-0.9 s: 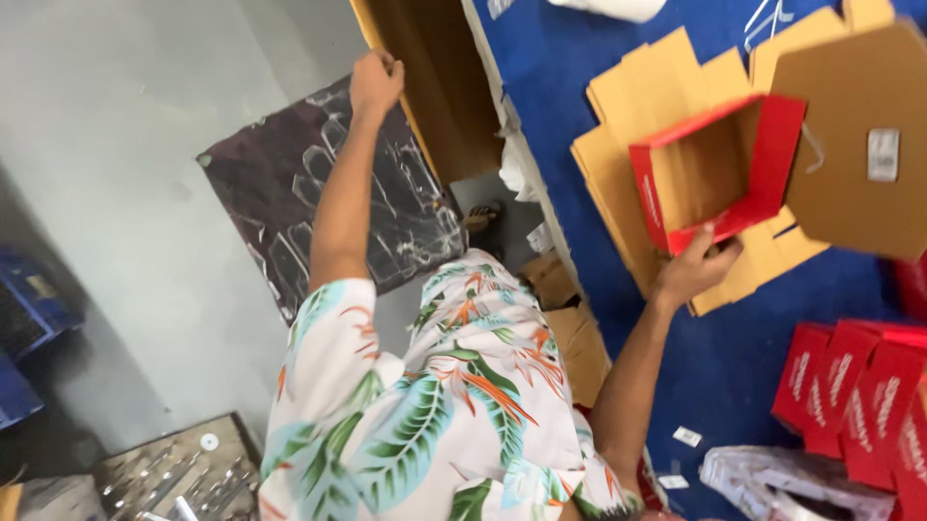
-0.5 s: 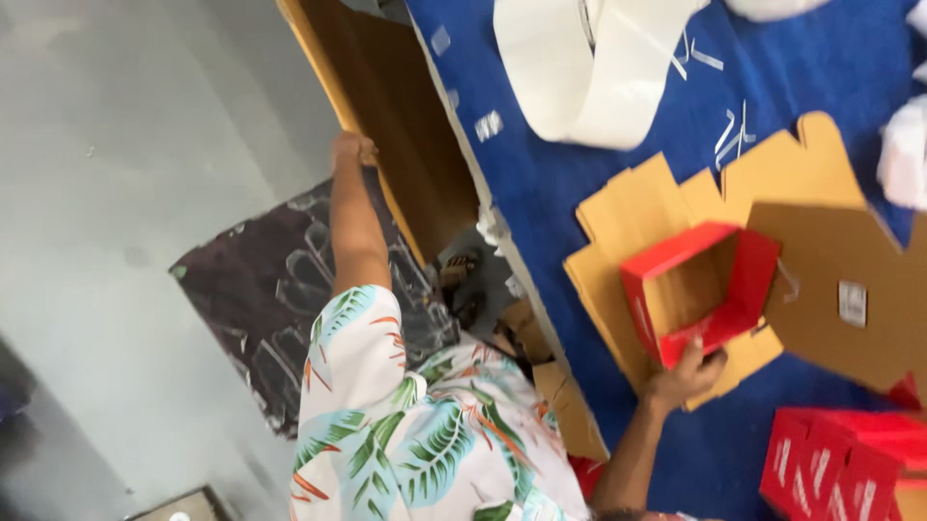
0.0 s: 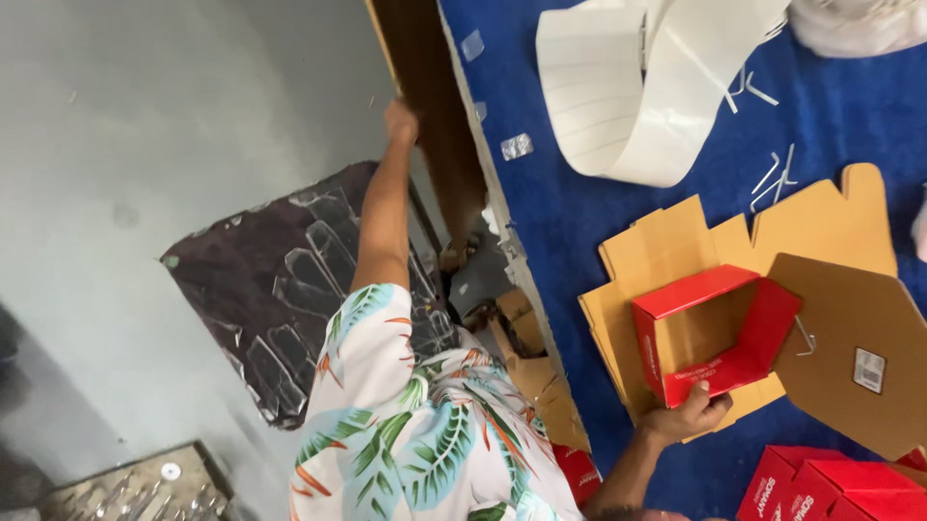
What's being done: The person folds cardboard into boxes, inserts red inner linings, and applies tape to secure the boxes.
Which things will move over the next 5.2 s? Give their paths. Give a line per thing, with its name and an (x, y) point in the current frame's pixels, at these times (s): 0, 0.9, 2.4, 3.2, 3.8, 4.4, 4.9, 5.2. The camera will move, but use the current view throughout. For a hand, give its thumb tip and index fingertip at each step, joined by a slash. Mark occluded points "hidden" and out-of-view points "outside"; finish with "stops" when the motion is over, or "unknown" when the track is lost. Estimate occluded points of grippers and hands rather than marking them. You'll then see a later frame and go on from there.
large brown cardboard sheet: (430, 123) (392, 76) (512, 254) stops
dark square-topped stool: (290, 289) (290, 289) (290, 289) (343, 303) (329, 262) (371, 272) (374, 266) (374, 259)
open red box with brown lid: (713, 336) (673, 338) (702, 354) (716, 341) (713, 345) (714, 314) (719, 321) (721, 318)
left hand: (425, 101)/(412, 98) (472, 50)/(462, 46) (667, 352)/(665, 319) (446, 338)/(463, 306) (441, 315)/(452, 299) (473, 333)/(477, 326) (484, 337)/(488, 324) (481, 338)/(489, 323)
right hand: (703, 386)/(713, 375) (671, 383)/(677, 376) (724, 405)/(752, 402) (731, 395)/(746, 390) (731, 392)/(745, 389) (728, 367)/(747, 366) stops

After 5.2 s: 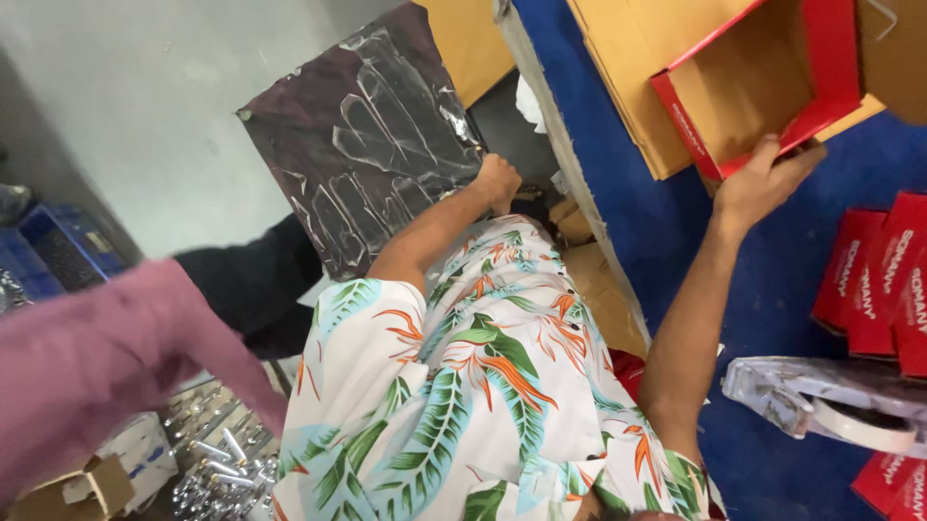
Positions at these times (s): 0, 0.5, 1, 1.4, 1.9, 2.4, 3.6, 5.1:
dark square-topped stool: (365, 142) (392, 129) (409, 154) (413, 182) (442, 208) stops
open red box with brown lid: (760, 84) (733, 76) (736, 52) (743, 38) (787, 68) stops
left hand: (497, 211)/(503, 195) (510, 202)/(518, 188) (541, 220)/(535, 210) (558, 199)/(542, 183) (551, 194)/(542, 162) (553, 197)/(546, 167) (566, 198)/(555, 172) (487, 195)/(469, 154)
right hand: (776, 141)/(802, 130) (788, 87)/(850, 77) (767, 88)/(805, 77) (773, 96)/(806, 89) (837, 180)/(831, 176) (796, 222)/(800, 219) (809, 225)/(814, 221) (802, 277)/(809, 274)

